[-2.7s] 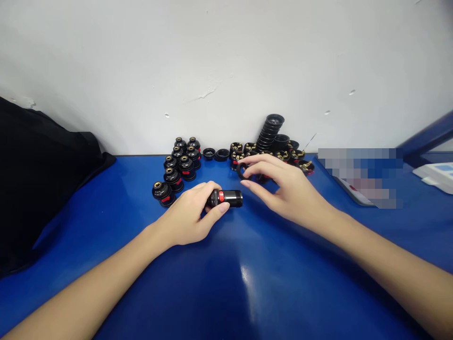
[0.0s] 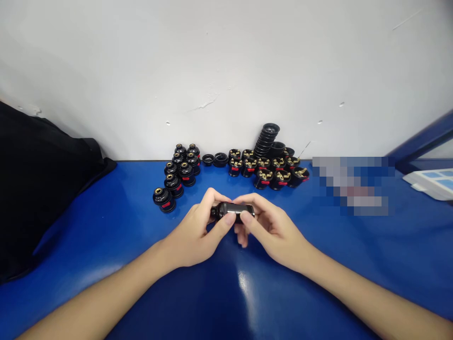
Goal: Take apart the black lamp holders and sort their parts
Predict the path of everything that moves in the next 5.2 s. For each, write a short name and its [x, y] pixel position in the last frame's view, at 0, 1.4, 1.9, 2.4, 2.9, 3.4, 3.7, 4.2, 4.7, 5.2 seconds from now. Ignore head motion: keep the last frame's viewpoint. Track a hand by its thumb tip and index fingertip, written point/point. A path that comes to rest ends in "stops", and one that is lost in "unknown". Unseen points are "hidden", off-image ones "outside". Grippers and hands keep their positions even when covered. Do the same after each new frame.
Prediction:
black domed lamp holder cap: [219, 212] [224, 206] [227, 209] [225, 206] [216, 195] [214, 192] [216, 192] [217, 193] [218, 194] [221, 194]
black socket body with red switch: [239, 212] [243, 208] [246, 210] [245, 213] [246, 209] [240, 198] [240, 189] [246, 182] [251, 175] [254, 175]
left hand: [236, 213]/[231, 211] [236, 215]/[232, 203] [237, 214]/[231, 206] [237, 217]/[231, 198] [226, 202]/[217, 185] [224, 198]/[215, 183] [225, 198]/[216, 183] [226, 199]/[218, 185] stops
right hand: [236, 217]/[231, 206] [241, 213]/[243, 208] [245, 223]/[251, 234] [236, 223]/[234, 196] [241, 218]/[238, 195] [254, 204]/[235, 196] [253, 192]/[238, 181] [256, 184]/[243, 173] [264, 194]/[250, 173] [252, 199]/[237, 186]

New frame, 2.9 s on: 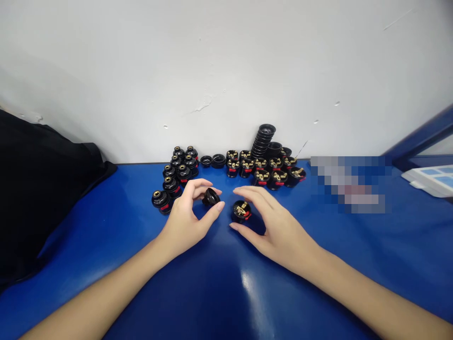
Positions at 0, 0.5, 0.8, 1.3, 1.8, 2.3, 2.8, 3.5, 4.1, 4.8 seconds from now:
black domed lamp holder cap: [211, 197] [209, 195] [211, 195] [212, 196] [213, 197] [216, 197] [216, 192] [205, 157] stops
black socket body with red switch: [241, 211] [235, 200] [236, 191] [242, 184] [246, 177] stops
left hand: [222, 204]/[213, 188] [220, 200]/[212, 185] [221, 200]/[212, 185] [222, 201]/[214, 187] [223, 203]/[216, 188] [224, 203]/[218, 187] [222, 203]/[213, 173] [190, 186]/[186, 166] [182, 183]/[181, 165] [189, 188]/[193, 169]
right hand: [237, 219]/[234, 197] [250, 206]/[231, 197] [248, 194]/[234, 183] [252, 186]/[239, 175] [260, 195]/[246, 175] [248, 201]/[233, 188] [227, 199]/[217, 198] [210, 158]/[209, 162] [213, 162]/[209, 164] [239, 220]/[232, 219]

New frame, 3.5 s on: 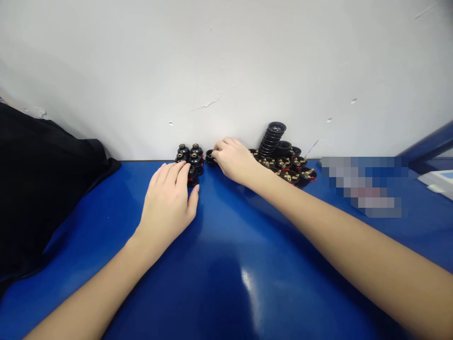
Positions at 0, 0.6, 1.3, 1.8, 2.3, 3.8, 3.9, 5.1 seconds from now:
black threaded shade ring: hidden hidden hidden hidden [248, 210] [249, 221] [248, 221] [249, 215]
black domed lamp holder cap: [191, 171] [190, 171] [195, 172] [207, 186] [223, 204] [223, 221] [223, 221] [224, 216]
black socket body with red switch: [193, 179] [193, 179] [197, 180] [217, 199] [237, 208] [237, 220] [237, 221] [238, 216]
left hand: [196, 185]/[192, 165] [188, 182]/[187, 163] [195, 187]/[199, 167] [218, 202]/[226, 193] [232, 207]/[233, 197] [239, 228]/[237, 219] [239, 228]/[238, 220] [238, 224]/[239, 214]
right hand: [217, 156]/[215, 161] [220, 161]/[216, 163] [247, 222]/[240, 221] [246, 222]/[238, 210] [246, 219]/[240, 202] [241, 230]/[244, 226] [241, 229]/[244, 227] [244, 230]/[239, 205]

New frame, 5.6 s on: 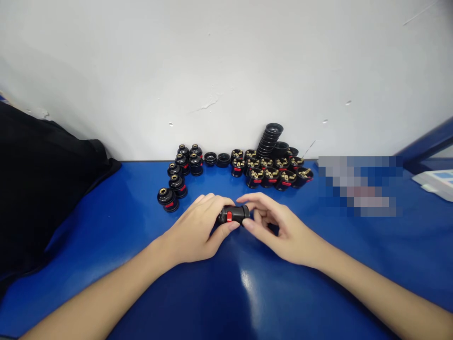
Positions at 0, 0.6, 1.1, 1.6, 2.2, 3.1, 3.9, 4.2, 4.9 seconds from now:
black threaded shade ring: [246, 214] [246, 214] [245, 214] [246, 214] [245, 212] [243, 212] [246, 213] [248, 214] [240, 170]
right hand: [243, 224]/[238, 203] [240, 229]/[239, 204] [243, 226]/[240, 204] [241, 228]/[238, 205] [245, 221]/[243, 208] [242, 219]/[237, 208] [243, 223]/[238, 201] [246, 224]/[240, 208] [243, 178]/[238, 179]

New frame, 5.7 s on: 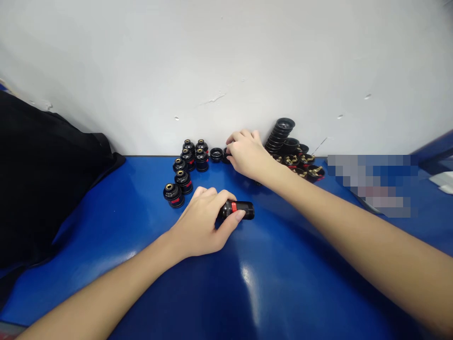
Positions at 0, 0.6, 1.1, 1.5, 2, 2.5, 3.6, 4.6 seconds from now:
black domed lamp holder cap: [226, 209] [225, 203] [226, 208] [219, 203] [222, 202] [222, 189] [226, 185] [215, 151]
black socket body with red switch: [243, 210] [241, 204] [243, 208] [243, 203] [239, 201] [249, 193] hidden [252, 173]
left hand: [243, 212]/[238, 209] [239, 204]/[228, 195] [224, 188]/[221, 206] [230, 191]/[224, 197] [222, 183]/[220, 192] [227, 186]/[220, 182] [230, 189]/[216, 171] [188, 182]/[191, 157]
right hand: [231, 153]/[229, 156] [233, 184]/[235, 213] [232, 201]/[235, 214] [233, 192]/[239, 196] [240, 211]/[256, 223] [238, 198]/[240, 190] [245, 185]/[232, 183] [220, 151]/[218, 154]

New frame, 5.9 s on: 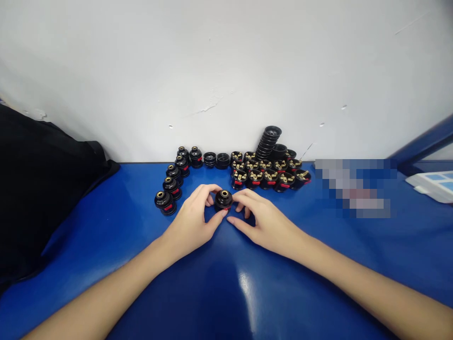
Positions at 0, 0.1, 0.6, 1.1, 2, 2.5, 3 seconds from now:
left hand: [223, 210]/[224, 193] [226, 213]/[223, 194] [223, 207]/[227, 202] [225, 201]/[223, 208] [227, 210]/[225, 202] [225, 210]/[224, 202] [228, 210]/[228, 202]
right hand: [231, 216]/[225, 207] [228, 219]/[224, 209] [228, 216]/[227, 201] [233, 220]/[229, 206] [233, 214]/[230, 194] stops

